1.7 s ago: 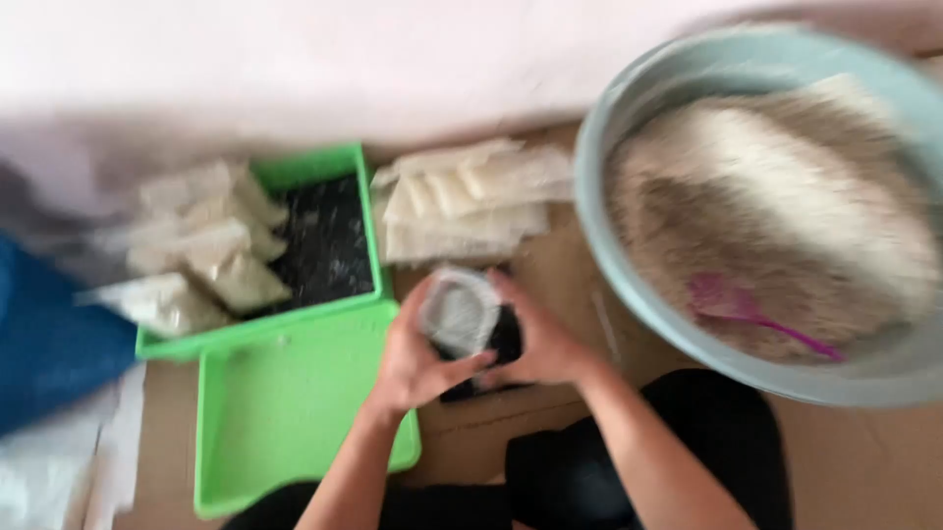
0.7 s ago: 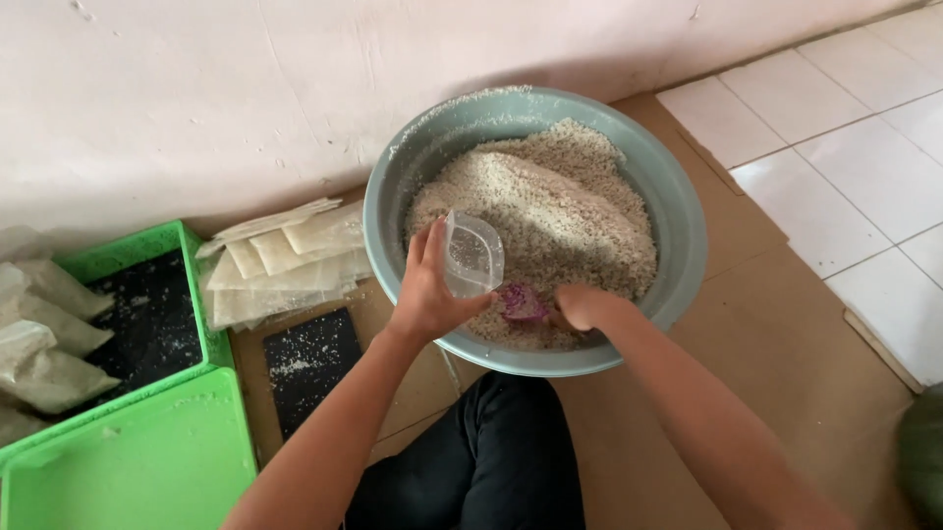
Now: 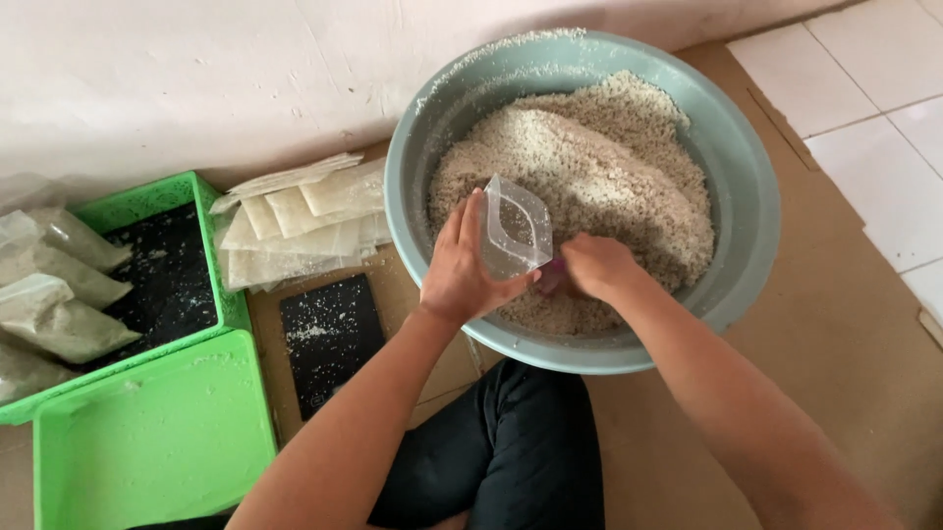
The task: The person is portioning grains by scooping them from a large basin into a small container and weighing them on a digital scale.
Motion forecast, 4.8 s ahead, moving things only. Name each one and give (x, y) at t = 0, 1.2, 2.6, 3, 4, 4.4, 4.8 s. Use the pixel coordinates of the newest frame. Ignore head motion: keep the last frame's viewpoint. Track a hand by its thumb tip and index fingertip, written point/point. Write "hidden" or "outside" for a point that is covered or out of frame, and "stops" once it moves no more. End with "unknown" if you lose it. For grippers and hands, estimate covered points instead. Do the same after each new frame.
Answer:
pink plastic scoop: (553, 274) (550, 219) (634, 213) (549, 215) (613, 292) (633, 220) (543, 222)
right hand: (568, 265)/(582, 273) (596, 260)/(597, 246) (681, 248)/(677, 237) (599, 259)/(603, 241) (637, 293)/(664, 309) (680, 253)/(679, 243) (593, 267)/(591, 241)

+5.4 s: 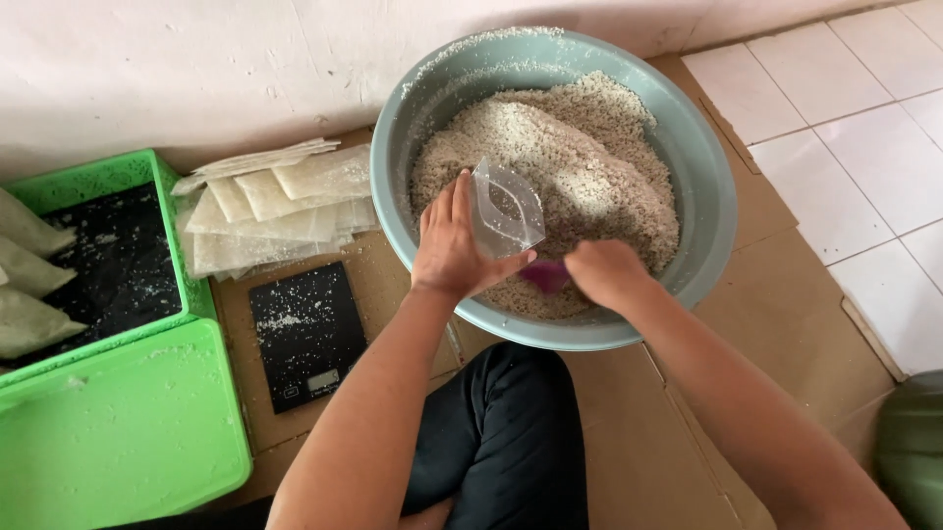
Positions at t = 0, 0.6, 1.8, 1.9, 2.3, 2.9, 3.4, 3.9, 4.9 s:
pink plastic scoop: (547, 274) (594, 247) (536, 280) (540, 285) (596, 238) (525, 207) (575, 220) (535, 271) (561, 186)
left hand: (536, 264)/(466, 175) (536, 265)/(464, 179) (534, 259)/(458, 175) (533, 258)/(458, 173) (534, 262)/(460, 178) (535, 261)/(448, 171) stops
right hand: (577, 279)/(593, 282) (630, 271)/(625, 269) (552, 274)/(576, 284) (559, 285)/(587, 294) (632, 266)/(627, 259) (563, 252)/(567, 238) (612, 244)/(624, 251) (545, 268)/(566, 280) (600, 228)/(591, 210)

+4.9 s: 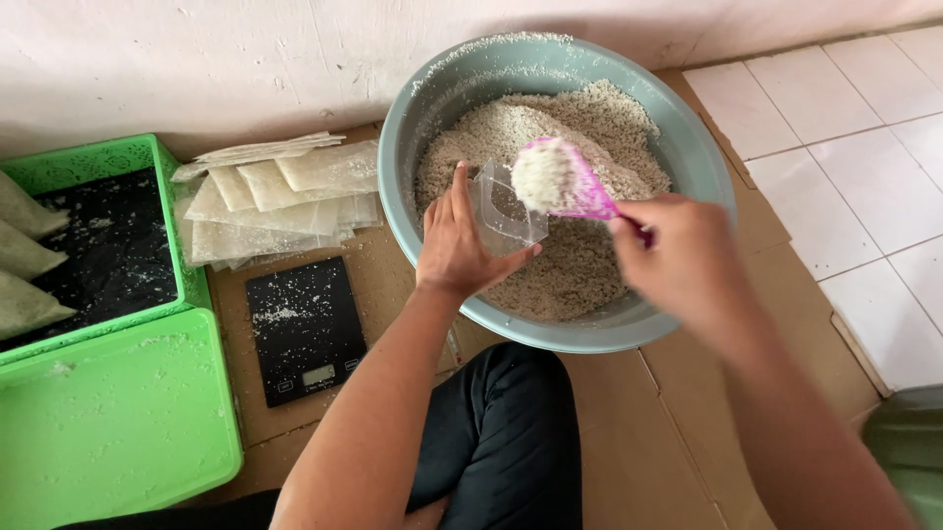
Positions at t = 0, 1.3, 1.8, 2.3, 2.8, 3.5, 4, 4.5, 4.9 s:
pink plastic scoop: (575, 185) (588, 289) (610, 209) (535, 187) (548, 261) (600, 212) (525, 190) (557, 236) (543, 281)
left hand: (539, 256)/(460, 168) (537, 250)/(460, 167) (538, 246)/(458, 164) (537, 248)/(454, 167) (531, 236)/(446, 163) stops
right hand: (612, 228)/(603, 210) (602, 290)/(630, 300) (656, 245)/(647, 235) (577, 239)/(581, 213) (574, 272)/(590, 274) (638, 245)/(634, 235) (572, 241)/(569, 210) (597, 258)/(601, 264) (561, 281)/(593, 297)

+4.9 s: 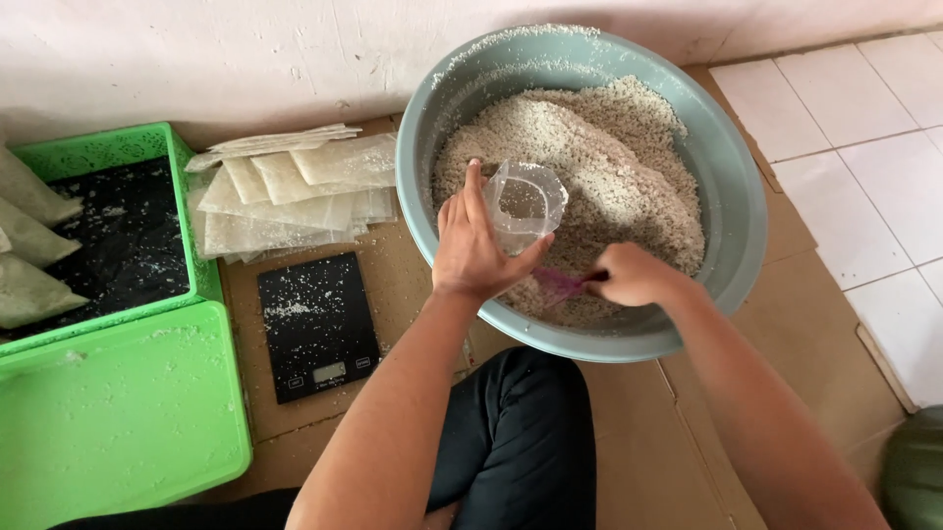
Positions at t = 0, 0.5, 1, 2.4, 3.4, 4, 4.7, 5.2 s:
clear plastic zip pouch: (526, 206) (526, 205) (525, 209) (511, 215) (275, 316) (286, 320) (296, 317) (296, 302)
pink plastic scoop: (563, 284) (644, 184) (638, 202) (575, 288) stops
left hand: (551, 244)/(470, 165) (552, 236)/(473, 162) (553, 245)/(474, 164) (443, 232)/(438, 208) (232, 335)/(243, 332) (225, 352)/(234, 340) (253, 348)/(257, 336) (258, 325)/(255, 319)
right hand: (582, 285)/(616, 304) (695, 233)/(690, 217) (678, 252)/(687, 248) (589, 191)/(641, 195) (320, 304)/(345, 308) (334, 317)/(328, 296) (334, 317)/(319, 305) (330, 305)/(323, 301)

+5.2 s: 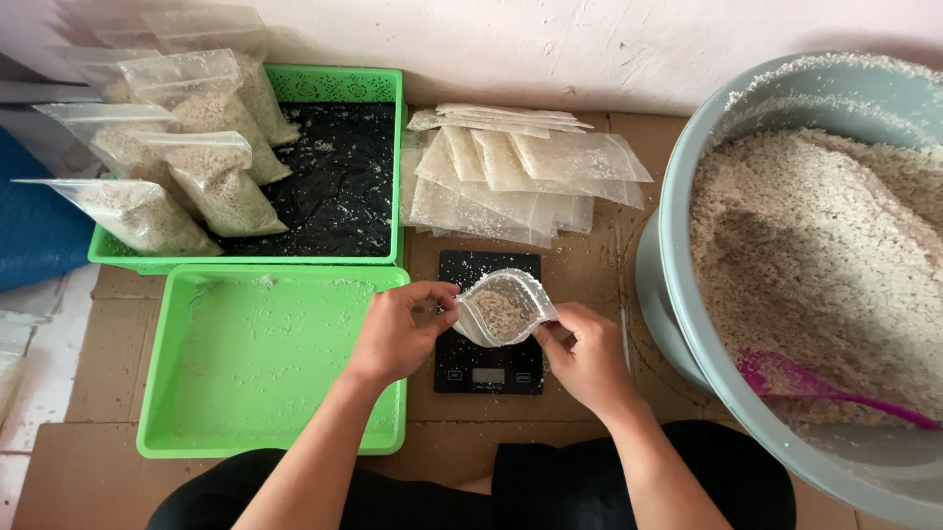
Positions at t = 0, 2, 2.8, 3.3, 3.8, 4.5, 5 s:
pink plastic scoop: (804, 383) (778, 339) (922, 354) (643, 312) (554, 304) (704, 283) (832, 344)
left hand: (454, 319)/(455, 312) (429, 359)/(431, 277) (481, 405)/(484, 313) (478, 415)/(491, 323) (477, 410)/(492, 326) (436, 358)/(449, 289) (423, 345)/(399, 293)
right hand: (536, 325)/(532, 319) (819, 362)/(835, 380) outside (702, 366)/(692, 344) (616, 333)/(610, 316) (764, 358)/(752, 337) (876, 371)/(883, 414)

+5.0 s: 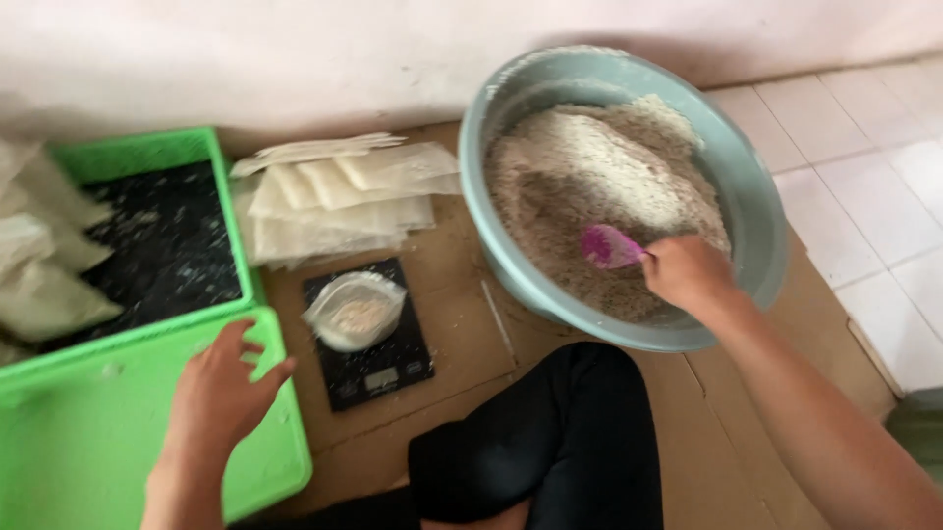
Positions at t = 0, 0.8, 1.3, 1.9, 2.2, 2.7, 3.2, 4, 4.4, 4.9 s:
pink plastic scoop: (613, 247) (591, 243) (646, 217) (444, 250) (376, 290) (458, 217) (640, 254) (595, 259) (641, 240) (487, 229)
left hand: (293, 364)/(255, 326) (286, 355)/(266, 320) (293, 354)/(286, 340) (306, 333)/(302, 302) (314, 333)/(314, 306) (308, 339)/(302, 305) (315, 401)/(288, 357) (299, 370)/(255, 390) (286, 339)/(272, 300) (302, 327)/(289, 288)
right hand: (645, 256)/(660, 284) (626, 254)/(625, 270) (694, 248)/(694, 240) (502, 278)/(499, 271) (437, 301)/(425, 290) (511, 261)/(511, 242) (677, 264)/(689, 272) (627, 265)/(632, 281) (681, 254)/(693, 280) (541, 264)/(539, 247)

